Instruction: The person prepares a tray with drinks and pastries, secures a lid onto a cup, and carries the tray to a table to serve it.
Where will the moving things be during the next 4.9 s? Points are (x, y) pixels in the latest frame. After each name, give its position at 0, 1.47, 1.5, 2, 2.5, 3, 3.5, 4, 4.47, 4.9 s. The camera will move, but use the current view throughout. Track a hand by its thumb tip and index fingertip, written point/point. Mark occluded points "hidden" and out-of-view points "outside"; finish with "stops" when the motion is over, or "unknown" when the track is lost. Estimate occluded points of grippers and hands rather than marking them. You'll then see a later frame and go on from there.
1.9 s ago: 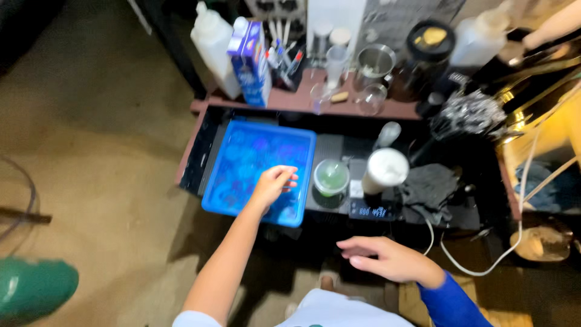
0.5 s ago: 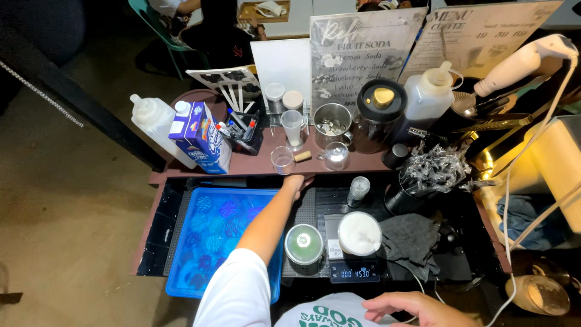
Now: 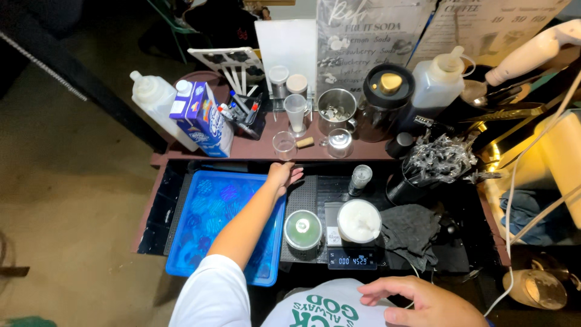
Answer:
black rectangular tray: hidden (211, 294) (215, 288) (195, 324) (185, 314) (189, 309) (183, 308) (199, 297) (187, 290) (171, 316)
blue plastic lid: (227, 225) (227, 225) (227, 225) (227, 225) (224, 228) (219, 231) (186, 231) (129, 212) (145, 190) (131, 201)
left hand: (294, 160)/(297, 160) (196, 273)/(222, 269) (197, 273)/(220, 269) (175, 277)/(193, 289) (202, 277)/(181, 246) (212, 273)/(183, 247) (179, 272)/(165, 250) (192, 264)/(199, 258) (195, 251)/(195, 255) (174, 272)/(175, 281)
right hand: (387, 315)/(362, 290) outside/(239, 308) outside/(243, 304) (300, 265)/(299, 263) (293, 258)/(300, 263) (282, 255)/(287, 247) (218, 274)/(226, 255) (120, 289)/(132, 251) (234, 326)/(237, 310) (259, 324)/(261, 308)

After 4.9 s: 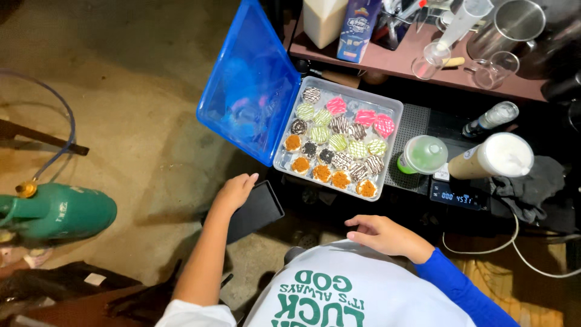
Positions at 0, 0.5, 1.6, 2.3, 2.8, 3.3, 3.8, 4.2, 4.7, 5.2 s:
black rectangular tray: (245, 213) (265, 211) (252, 224) (250, 223) (253, 226) (257, 222) (285, 211) (257, 213) (256, 223) (255, 227)
orange crumb-topped pastry in foil: (300, 164) (300, 164) (300, 164) (300, 164) (298, 163) (295, 161) (266, 192) (248, 196) (245, 206) (244, 211)
left hand: (255, 175)/(249, 185) (232, 195)/(252, 187) (214, 211)/(253, 194) (213, 211)/(252, 193) (214, 212)/(253, 194) (219, 206)/(257, 191) (250, 190)/(279, 185) (222, 196)/(260, 183) (219, 208)/(256, 192) (219, 212)/(256, 197)
right hand: (351, 236)/(347, 225) (285, 210)/(276, 199) (309, 167)/(287, 147) (311, 165)/(294, 150) (311, 171)/(295, 154) (302, 173)/(286, 149) (282, 202)/(266, 179) (329, 156)/(318, 139) (314, 135)/(304, 132) (298, 157)/(295, 151)

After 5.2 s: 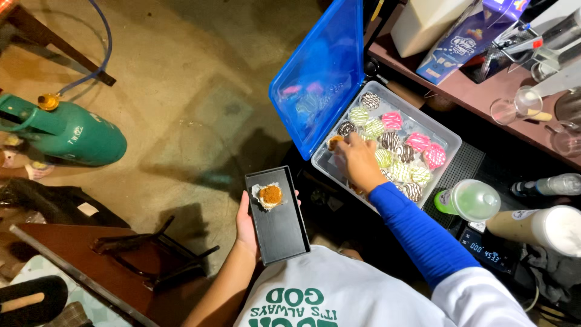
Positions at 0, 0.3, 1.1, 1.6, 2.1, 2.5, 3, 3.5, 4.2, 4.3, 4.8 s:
black rectangular tray: (277, 214) (278, 215) (281, 213) (280, 212) (280, 212) (281, 213) (282, 211) (282, 212) (282, 209) (283, 206) (302, 200)
orange crumb-topped pastry in foil: (271, 194) (271, 194) (275, 192) (274, 192) (275, 192) (275, 192) (276, 191) (276, 191) (277, 189) (277, 186) (299, 179)
orange crumb-topped pastry in foil: (335, 143) (335, 143) (335, 143) (335, 143) (335, 143) (335, 143) (333, 146) (334, 147) (332, 150) (333, 152) (319, 227)
left hand: (244, 188)/(286, 184) (245, 190)/(287, 185) (249, 186)/(290, 182) (248, 185)/(289, 182) (248, 185)/(289, 181) (249, 186)/(289, 182) (249, 186)/(290, 183) (249, 185)/(290, 182) (249, 182)/(291, 177) (249, 181)/(292, 177) (272, 173)/(314, 172)
right hand: (337, 156)/(337, 149) (329, 151)/(328, 148) (361, 142)/(350, 141) (362, 145)/(349, 143) (360, 144)/(351, 143) (359, 147)/(348, 144) (353, 148)/(344, 146) (334, 156)/(345, 135) (327, 165)/(339, 137) (328, 165)/(342, 136) (314, 232)/(306, 194)

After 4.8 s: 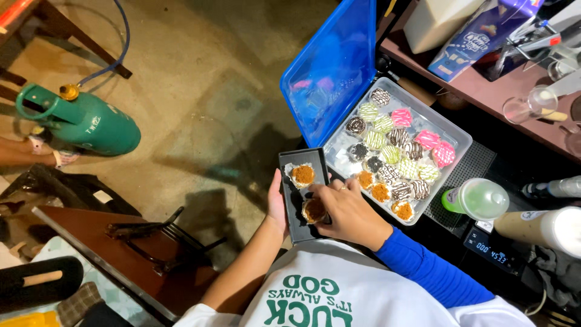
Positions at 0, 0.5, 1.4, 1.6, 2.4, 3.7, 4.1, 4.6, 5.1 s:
black rectangular tray: (306, 195) (275, 205) (266, 199) (275, 193) (281, 194) (283, 190) (283, 190) (288, 183) (286, 183)
blue plastic lid: (330, 71) (330, 71) (374, 129) (373, 140) (381, 137) stops
orange crumb-topped pastry in foil: (303, 174) (265, 184) (256, 178) (268, 171) (274, 171) (279, 168) (279, 167) (283, 161) (280, 161)
orange crumb-topped pastry in foil: (314, 210) (280, 221) (273, 214) (282, 209) (287, 210) (289, 207) (289, 207) (293, 200) (293, 200)
left hand: (277, 169)/(318, 168) (238, 183)/(278, 175) (229, 175)/(271, 163) (240, 169)/(282, 159) (248, 166)/(289, 159) (253, 162)/(294, 158) (253, 161)/(295, 158) (256, 154)/(300, 150) (253, 156)/(295, 150)
right hand: (317, 227)/(309, 189) (319, 79)/(332, 90) (396, 174)/(387, 180) (406, 191)/(397, 196) (406, 191)/(398, 200) (403, 201)/(400, 215) (404, 201)/(404, 211) (397, 201)/(377, 207) (398, 203)/(381, 206)

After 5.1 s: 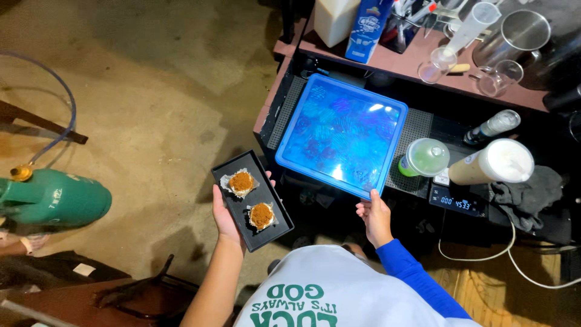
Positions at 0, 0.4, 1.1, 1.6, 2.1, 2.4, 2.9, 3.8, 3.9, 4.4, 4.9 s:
black rectangular tray: (252, 201) (242, 209) (225, 218) (227, 206) (232, 195) (236, 194) (237, 191) (240, 188) stops
blue plastic lid: (342, 136) (350, 136) (349, 134) (346, 138) (342, 141) (339, 148) (344, 148) (336, 146) (333, 147) (341, 147) (321, 142)
clear plastic pastry container: (342, 139) (342, 139) (342, 139) (342, 139) (342, 139) (342, 139) (342, 139) (342, 139) (342, 139) (338, 144) (319, 139)
orange crumb-topped pastry in foil: (241, 182) (229, 192) (208, 202) (212, 188) (216, 178) (221, 178) (222, 174) (228, 170) (229, 172) stops
orange crumb-topped pastry in foil: (261, 215) (251, 223) (235, 230) (237, 218) (241, 206) (245, 205) (245, 204) (249, 201) (250, 203) stops
left hand: (213, 183)/(253, 167) (201, 197)/(241, 176) (179, 211)/(218, 185) (183, 195)/(224, 173) (189, 184)/(228, 162) (194, 181)/(229, 160) (195, 179)/(233, 157) (201, 173)/(239, 154) (202, 172)/(240, 153) (201, 180)/(238, 160) (202, 178)/(239, 160)
right hand: (375, 190)/(362, 197) (332, 178)/(324, 177) (285, 159)/(282, 160) (272, 161)/(268, 172) (280, 128)/(301, 90) (279, 135)/(300, 97) (295, 115)/(313, 82) (340, 114)/(342, 111) (340, 112)/(348, 103) (361, 95)/(376, 100) (354, 90)/(366, 95)

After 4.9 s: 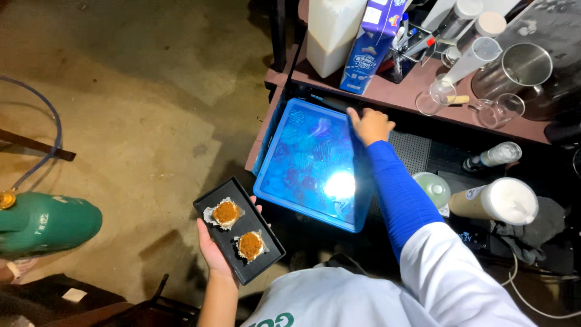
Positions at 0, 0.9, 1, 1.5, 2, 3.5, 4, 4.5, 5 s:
black rectangular tray: (240, 231) (242, 230) (248, 227) (275, 234) (259, 233) (230, 244) (227, 241) (239, 224) (243, 219)
blue plastic lid: (318, 164) (319, 165) (321, 162) (318, 161) (321, 158) (332, 156) (328, 153) (330, 151) (334, 167)
orange crumb-topped pastry in foil: (225, 213) (229, 212) (236, 209) (264, 214) (248, 214) (216, 227) (213, 223) (224, 206) (228, 202)
orange crumb-topped pastry in foil: (250, 245) (252, 246) (258, 243) (282, 251) (269, 250) (240, 260) (237, 256) (249, 237) (253, 233)
left hand: (197, 218)/(236, 195) (200, 216)/(241, 194) (206, 212)/(247, 190) (235, 214)/(276, 197) (219, 217)/(262, 197) (186, 232)/(229, 209) (183, 231)/(224, 206) (196, 213)/(236, 190) (203, 209)/(241, 186)
right hand: (351, 112)/(363, 117) (388, 116)/(391, 130) (390, 119)/(393, 133) (384, 148)/(374, 158) (365, 205)/(359, 216) (298, 195)/(295, 191) (274, 190)/(267, 192) (265, 171)/(279, 134) (282, 160)/(295, 118)

